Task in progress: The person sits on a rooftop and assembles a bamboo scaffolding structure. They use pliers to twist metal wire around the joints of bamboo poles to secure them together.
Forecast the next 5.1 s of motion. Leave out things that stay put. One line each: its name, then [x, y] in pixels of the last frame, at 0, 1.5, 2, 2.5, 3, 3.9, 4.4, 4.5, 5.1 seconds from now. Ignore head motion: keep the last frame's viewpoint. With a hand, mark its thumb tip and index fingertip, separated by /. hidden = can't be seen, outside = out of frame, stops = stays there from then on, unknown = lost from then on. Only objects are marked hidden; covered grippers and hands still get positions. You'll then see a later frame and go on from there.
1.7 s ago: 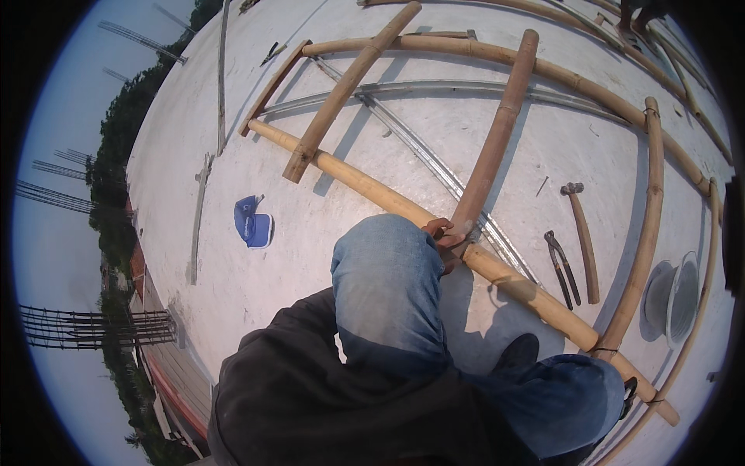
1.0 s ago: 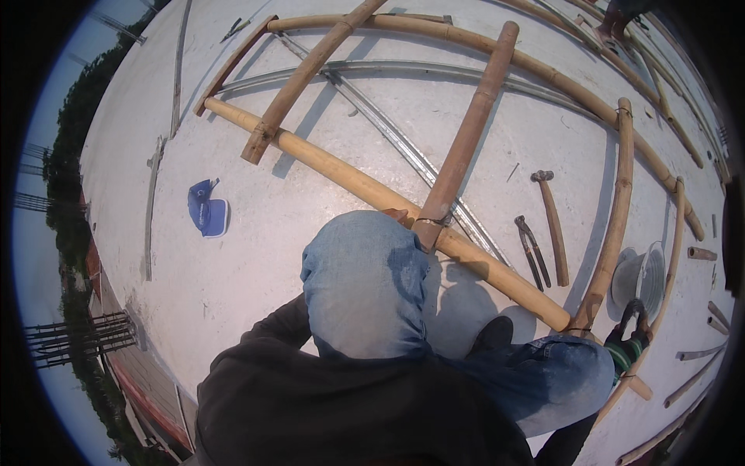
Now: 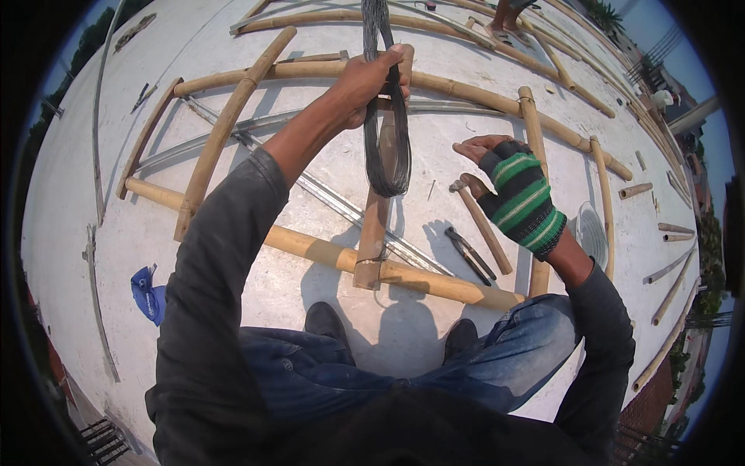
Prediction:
looped bundle of dark tie wire: [384, 103] [399, 128] [388, 130] [363, 134] [314, 137] [349, 123] stops
thin strands of tie wire: hidden [430, 170] [419, 167] [411, 179] [425, 170] [448, 141] [430, 132] [436, 132] [490, 147]
left hand: [405, 51]/[406, 73] [412, 83]/[410, 99] [398, 87]/[395, 105] [352, 91]/[354, 105] [301, 102]/[306, 117] [484, 106]/[466, 114] [446, 79]/[445, 107] [453, 88]/[447, 117] [489, 150]/[472, 173]
right hand: [465, 177]/[450, 146] [436, 201]/[439, 197] [430, 193]/[439, 192] [430, 205]/[447, 202] [511, 198]/[520, 220] [442, 191]/[451, 186] [422, 247]/[434, 224] [437, 204]/[449, 191] [531, 135]/[535, 123]

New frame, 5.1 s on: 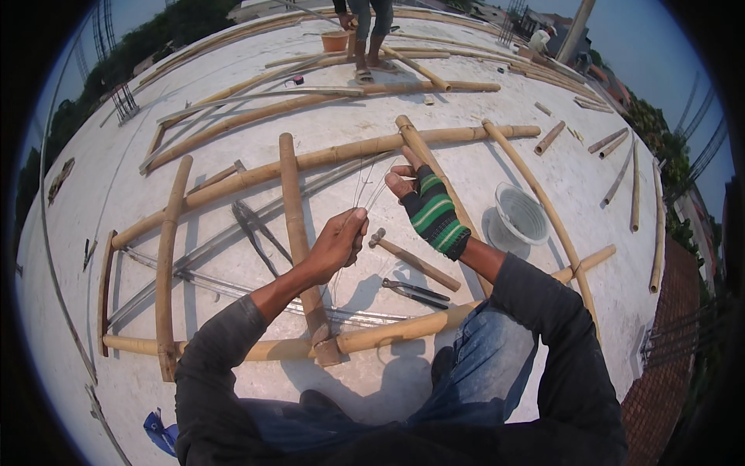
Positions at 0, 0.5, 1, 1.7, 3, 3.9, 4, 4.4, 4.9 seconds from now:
thin strands of tie wire: [364, 204] [401, 235] [387, 239] [360, 246] [368, 221] [341, 250] [350, 235] [355, 256] [349, 257]
left hand: [364, 208]/[361, 233] [389, 250]/[369, 272] [388, 245]/[372, 265] [376, 266]/[354, 261] [343, 251]/[334, 269] [316, 263]/[303, 268] [325, 264]/[311, 269] [318, 258]/[304, 262] [317, 262]/[300, 266]
right hand: [392, 174]/[398, 158] [437, 162]/[385, 160] [374, 209]/[366, 196] [362, 246]/[383, 240] [417, 206]/[411, 202] [379, 245]/[380, 240] [387, 219]/[389, 213] [410, 256]/[412, 253] [405, 258]/[398, 251]

